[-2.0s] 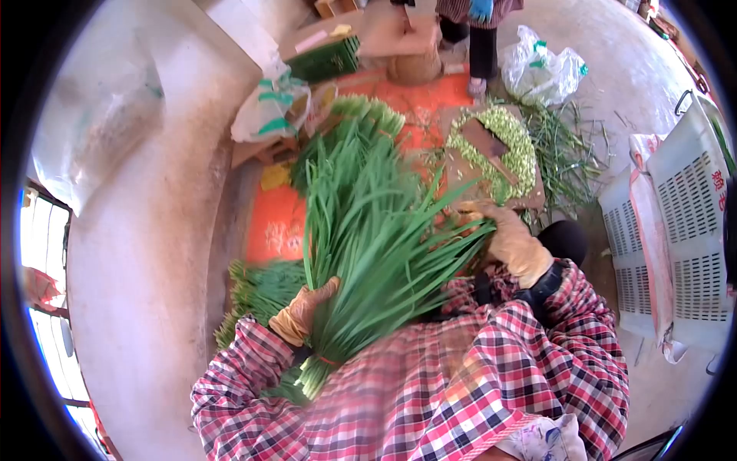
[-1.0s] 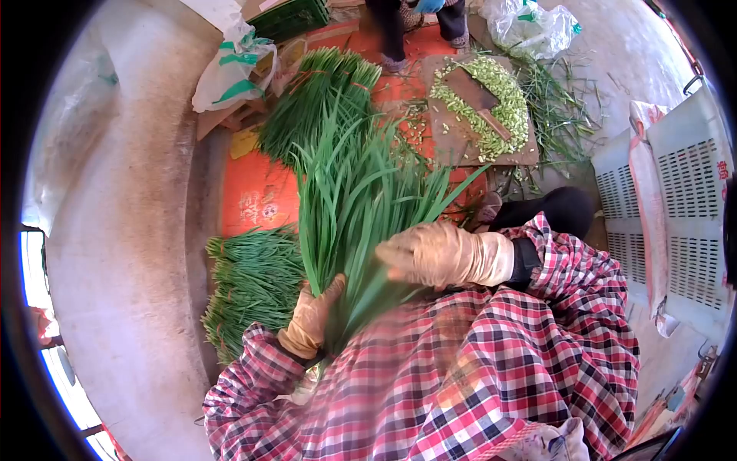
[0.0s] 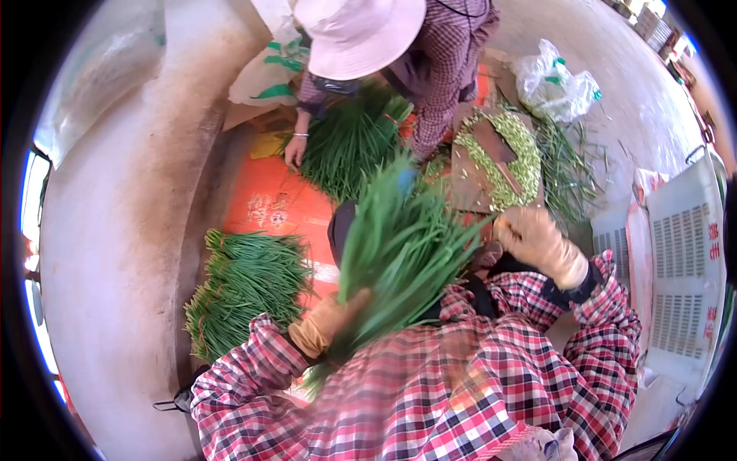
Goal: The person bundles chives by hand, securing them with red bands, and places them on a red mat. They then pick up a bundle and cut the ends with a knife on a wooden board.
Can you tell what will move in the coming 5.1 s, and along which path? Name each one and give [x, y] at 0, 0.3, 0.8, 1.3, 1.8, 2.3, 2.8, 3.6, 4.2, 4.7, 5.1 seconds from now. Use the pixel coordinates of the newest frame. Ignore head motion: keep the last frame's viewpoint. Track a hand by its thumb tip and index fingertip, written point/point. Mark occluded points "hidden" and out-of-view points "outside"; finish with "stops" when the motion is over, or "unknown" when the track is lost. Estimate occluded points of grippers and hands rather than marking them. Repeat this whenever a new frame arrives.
long chive bundle with red band: [386, 277] [382, 276] [393, 302] [375, 331] [370, 357] [345, 342] [269, 230] [343, 259] [378, 265] [392, 249] [497, 242]
chive bundle with red band: hidden hidden hidden hidden [256, 251] [256, 251] [256, 251] [260, 274] [252, 276] [221, 241] [257, 228]
left hand: [366, 291]/[364, 292] [371, 292]/[374, 290] [393, 335]/[386, 301] [338, 341]/[327, 311] [308, 427]/[315, 426] [264, 394]/[284, 351] [176, 329]/[191, 316] [232, 256]/[215, 279] [226, 257]/[208, 265] [212, 223]/[186, 200] [261, 209]/[244, 165]
right hand: [500, 218]/[506, 224] [441, 276]/[429, 232] [429, 269]/[416, 203] [419, 342]/[380, 322] [421, 354]/[378, 333] [381, 350]/[359, 314] [316, 257]/[285, 209] [362, 266]/[361, 243] [391, 271]/[398, 253] [411, 250]/[412, 236] [530, 280]/[536, 231]

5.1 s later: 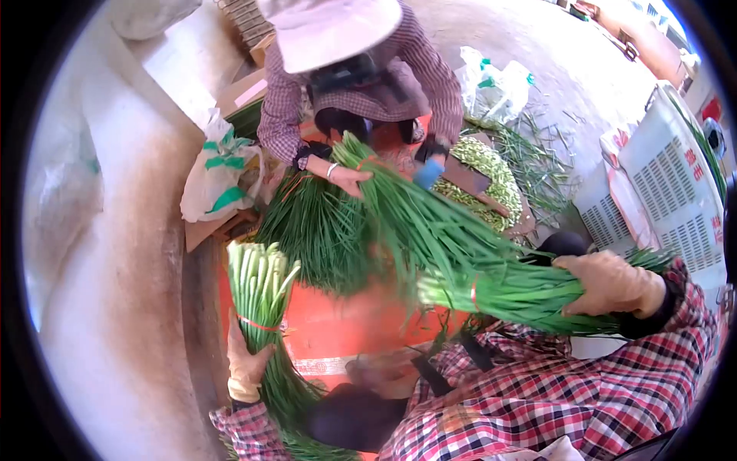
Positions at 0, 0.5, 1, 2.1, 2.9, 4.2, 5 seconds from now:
long chive bundle with red band: [530, 295] [626, 197] [584, 195] [409, 279] [389, 279] [389, 279] [419, 284]
chive bundle with red band: [271, 357] [378, 242] [425, 242] stops
stack of banded chive bundles: [320, 228] [320, 228] [320, 228] [320, 228] [319, 216] [275, 287] [260, 297]
left hand: [271, 344]/[232, 304] [381, 235]/[355, 201] [372, 280]/[358, 253] [400, 251]/[398, 249] [271, 197]/[262, 206] [259, 328]/[268, 326] [379, 310]/[375, 309]
right hand: [572, 316]/[560, 268] [654, 226]/[655, 191] [625, 217]/[620, 183] [410, 307]/[411, 301] [354, 204]/[350, 197] [287, 288]/[290, 272] [408, 270]/[419, 276]

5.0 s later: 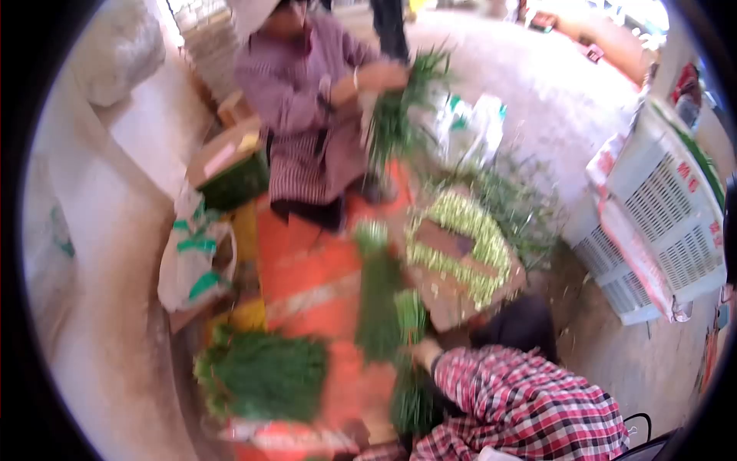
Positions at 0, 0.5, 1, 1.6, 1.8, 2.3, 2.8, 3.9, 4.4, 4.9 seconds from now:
long chive bundle with red band: [412, 357] [405, 382] outside outside outside outside outside outside [381, 440] [375, 440]
left hand: [374, 390]/[370, 389] [353, 427]/[365, 422] outside/[377, 460] outside/[287, 460] outside outside outside outside outside outside
right hand: [399, 346]/[411, 348] [399, 389]/[401, 363] [407, 444]/[387, 439] [348, 436]/[313, 453] outside/[380, 436] outside/[449, 453] outside [433, 445]/[445, 448] [555, 276]/[552, 270] [454, 451]/[457, 423]

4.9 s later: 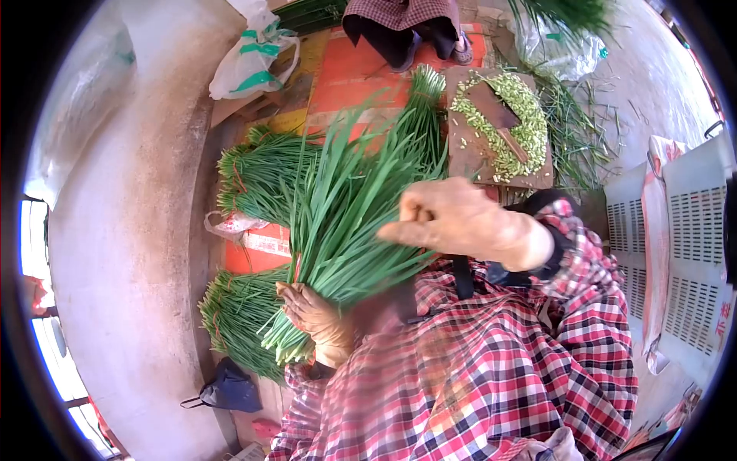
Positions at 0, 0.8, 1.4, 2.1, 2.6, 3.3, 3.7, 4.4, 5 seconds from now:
long chive bundle with red band: [340, 236] [349, 231] [367, 255] [376, 250] [372, 243] [368, 245] [369, 245] [362, 238] [358, 244]
left hand: [320, 294]/[296, 281] [364, 293]/[314, 256] [376, 283]/[359, 262] [369, 281]/[351, 263] [359, 273]/[341, 257] [373, 266]/[339, 254] [372, 268]/[336, 249] [372, 265]/[330, 240] [373, 264]/[333, 241]
right hand: [389, 229]/[411, 218] [376, 259]/[394, 224] [405, 188]/[395, 133] [431, 101]/[433, 94] [409, 273]/[405, 252] [405, 237]/[404, 229] [397, 242]/[396, 238] [374, 250]/[380, 246] [383, 231]/[386, 242]

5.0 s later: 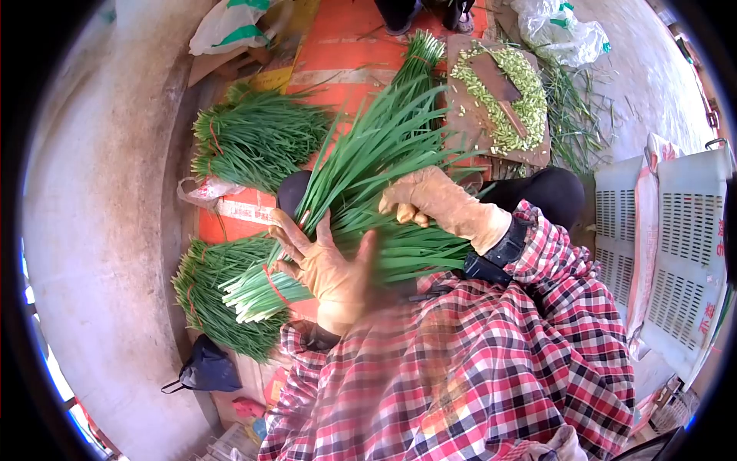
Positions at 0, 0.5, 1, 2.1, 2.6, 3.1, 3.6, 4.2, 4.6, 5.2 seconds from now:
left hand: [370, 233]/[325, 205] [349, 222]/[326, 211] [363, 230]/[325, 207] [370, 232]/[328, 209] [370, 243]/[329, 206] stops
right hand: [387, 195]/[389, 208] [375, 197]/[380, 212] [517, 138]/[514, 136] [395, 268]/[395, 252] [413, 235]/[407, 226] [396, 226]/[397, 220] [387, 223]/[389, 228] [382, 214]/[386, 214] [393, 223]/[393, 218] [385, 239]/[377, 237]

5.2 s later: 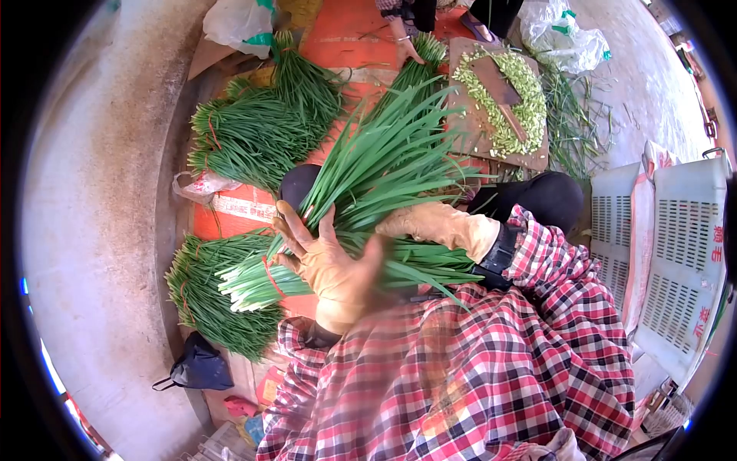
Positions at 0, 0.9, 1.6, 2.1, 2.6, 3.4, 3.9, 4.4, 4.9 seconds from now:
long chive bundle with red band: [357, 205] [359, 209] [361, 199] [355, 198] [366, 210] [373, 203] [377, 210] [374, 203] [367, 206]
left hand: [375, 237]/[331, 203] [362, 245]/[330, 203] [355, 242]/[326, 203] [356, 240]/[321, 206] [350, 240]/[317, 207] stops
right hand: [386, 236]/[376, 234] [376, 233]/[384, 241] [373, 245]/[358, 237] [365, 243]/[354, 235] [475, 168]/[475, 164] [434, 143]/[436, 133] [542, 153]/[540, 156] [477, 255]/[482, 250] [449, 176]/[448, 147]

